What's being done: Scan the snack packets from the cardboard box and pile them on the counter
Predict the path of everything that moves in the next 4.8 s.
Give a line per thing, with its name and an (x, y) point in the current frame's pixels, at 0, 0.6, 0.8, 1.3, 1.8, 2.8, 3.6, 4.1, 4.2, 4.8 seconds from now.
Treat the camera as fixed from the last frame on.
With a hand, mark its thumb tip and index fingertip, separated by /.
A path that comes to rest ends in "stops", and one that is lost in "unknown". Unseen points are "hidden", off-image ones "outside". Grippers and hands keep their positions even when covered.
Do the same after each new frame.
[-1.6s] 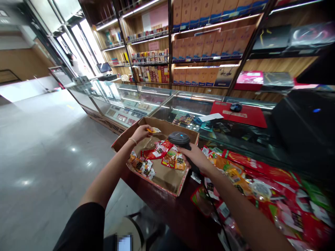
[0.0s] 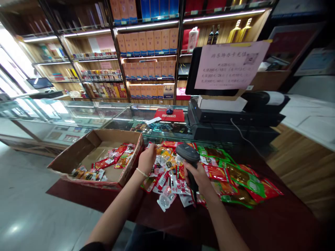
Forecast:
black handheld barcode scanner: (189, 159) (189, 159) (178, 155) (142, 145) (138, 142) (138, 148) (175, 129) (164, 131) (156, 132) (116, 141)
small orange and clear snack packet: (155, 148) (164, 151) (164, 151) hidden hidden hidden hidden hidden hidden hidden
small orange and clear snack packet: hidden hidden hidden hidden (112, 151) (113, 143) (152, 152) hidden hidden hidden
left hand: (155, 151)/(157, 147) (165, 158)/(167, 150) (152, 151)/(156, 144) (111, 148)/(113, 145) (113, 166)/(117, 151) (113, 145)/(114, 145) (153, 145)/(155, 143) (128, 141)/(130, 139) (116, 142)/(117, 141) (82, 162)/(83, 159)
right hand: (183, 161)/(187, 173) (182, 162)/(187, 172) (172, 159)/(176, 169) (136, 150)/(142, 158) (133, 145)/(138, 151) (133, 153)/(138, 153) (170, 132)/(172, 134) (159, 135)/(161, 139) (151, 136)/(153, 140) (112, 146)/(119, 148)

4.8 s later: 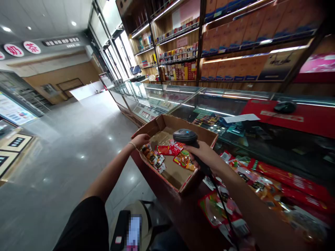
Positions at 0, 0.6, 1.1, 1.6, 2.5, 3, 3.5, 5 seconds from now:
black handheld barcode scanner: (188, 141) (186, 143) (186, 142) (208, 156) (295, 216) outside (259, 187) (249, 171)
small orange and clear snack packet: (146, 149) (150, 149) (159, 134) (176, 141) (229, 161) (240, 182) hidden hidden
left hand: (150, 143)/(151, 140) (148, 155)/(148, 150) (157, 139)/(159, 129) (176, 146)/(176, 133) (221, 170)/(233, 148) (229, 173)/(246, 158) (186, 142)/(187, 134) (195, 140)/(192, 140)
right hand: (183, 147)/(189, 152) (182, 148)/(186, 149) (183, 148)/(189, 151) (200, 162)/(207, 167) (275, 226)/(283, 227) (320, 248)/(323, 245) (249, 196)/(260, 208) (235, 177)/(245, 190)

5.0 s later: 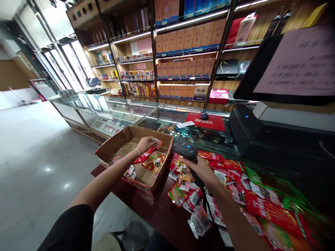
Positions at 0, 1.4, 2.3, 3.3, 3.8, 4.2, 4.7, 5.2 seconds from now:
black handheld barcode scanner: (187, 153) (214, 173) (221, 173) (153, 147) (152, 147) (151, 146) (153, 145) (166, 159)
small pink-red snack packet: (157, 143) (177, 158) (185, 162) hidden hidden hidden hidden hidden
small orange and clear snack packet: hidden hidden hidden (124, 165) (124, 167) (125, 158) (135, 149) (143, 149)
left hand: (158, 143)/(157, 144) (174, 157)/(174, 155) (183, 172)/(189, 166) (121, 167)/(125, 162) (120, 177)/(125, 167) (125, 161)/(127, 160) (130, 152)/(130, 148) (141, 153)/(137, 146)
right hand: (181, 158)/(188, 165) (209, 178)/(213, 181) (214, 180)/(221, 188) (149, 153)/(152, 153) (148, 153)/(151, 153) (148, 153)/(153, 152) (150, 152)/(155, 153) (163, 166)/(165, 159)

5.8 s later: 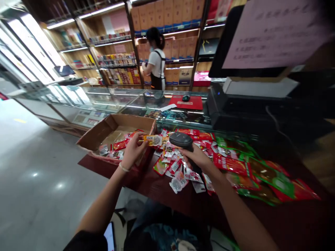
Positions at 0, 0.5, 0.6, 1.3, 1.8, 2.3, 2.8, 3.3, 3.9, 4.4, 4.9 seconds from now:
black handheld barcode scanner: (183, 144) (233, 160) (238, 160) (204, 143) (145, 128) (135, 128) (135, 128) (146, 136) (176, 146) (186, 154) (181, 151)
small orange and clear snack packet: (152, 140) (190, 146) (200, 148) (182, 143) hidden hidden hidden hidden hidden hidden hidden
red and clear snack packet: hidden hidden hidden hidden (113, 152) (114, 151) (123, 144) (129, 133) (150, 143) (164, 166) (155, 165)
left hand: (148, 141)/(147, 136) (188, 148)/(193, 147) (195, 153)/(201, 153) (173, 143)/(178, 139) (116, 138)/(117, 137) (115, 158)/(120, 151) (120, 149)/(120, 147) (127, 137)/(128, 134) (146, 148)/(146, 141) (162, 170)/(164, 163) (160, 166)/(167, 159)
right hand: (179, 150)/(182, 151) (227, 163)/(229, 167) (231, 163)/(234, 169) (198, 148)/(203, 155) (140, 134)/(147, 136) (132, 134)/(137, 134) (132, 133)/(137, 134) (143, 142)/(146, 137) (171, 152)/(174, 154) (181, 160)/(185, 165) (175, 156)/(180, 166)

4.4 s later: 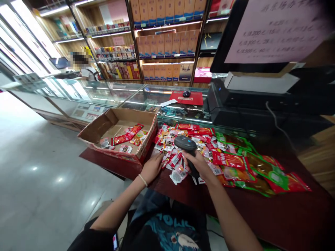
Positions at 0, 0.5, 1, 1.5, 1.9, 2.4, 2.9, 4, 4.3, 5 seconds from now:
black handheld barcode scanner: (187, 147) (181, 144) (163, 133) (155, 126) (155, 125) (157, 127) (151, 136) (222, 145) (221, 145) (167, 125)
red and clear snack packet: (164, 160) (156, 158) stops
yellow snack packet with black label: (140, 138) (140, 138) (140, 138) (140, 138) (143, 138) (130, 124) (126, 128) (186, 137) (192, 140) (160, 140)
left hand: (163, 163)/(164, 156) (161, 158)/(167, 152) (126, 138)/(130, 134) (137, 146)/(146, 137) (143, 143)/(146, 140) (132, 129)/(133, 127) (129, 134)/(130, 128) (185, 137)/(185, 138) (195, 146)/(194, 145) (135, 121)/(138, 117)
right hand: (182, 152)/(185, 157) (176, 149)/(181, 158) (158, 138)/(162, 144) (149, 131)/(155, 135) (150, 129)/(155, 133) (151, 132)/(158, 137) (147, 141)/(151, 139) (216, 148)/(218, 152) (214, 148)/(217, 152) (161, 131)/(167, 138)

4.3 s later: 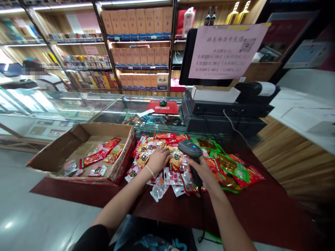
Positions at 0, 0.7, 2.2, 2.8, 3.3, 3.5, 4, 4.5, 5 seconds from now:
black handheld barcode scanner: (192, 153) (140, 140) (134, 139) (166, 147) (207, 157) (218, 161) (212, 158) (152, 141) (122, 138)
yellow snack packet with black label: (169, 151) (134, 157) hidden hidden hidden hidden hidden hidden hidden
long red snack packet: (112, 145) (112, 145) (112, 133) (139, 141) (179, 147) (192, 154) (189, 157) hidden hidden
left hand: (172, 157)/(172, 155) (107, 137)/(110, 133) (107, 142)/(109, 140) (132, 146)/(136, 143) (174, 155)/(176, 152) (187, 162)/(189, 157) (184, 161)/(185, 151) (117, 143)/(121, 139) (101, 153)/(104, 149)
right hand: (186, 158)/(190, 160) (134, 147)/(142, 153) (128, 145)/(134, 143) (160, 152)/(165, 152) (201, 160)/(204, 163) (212, 163)/(215, 168) (206, 161)/(209, 166) (146, 147)/(152, 153) (116, 144)/(123, 147)

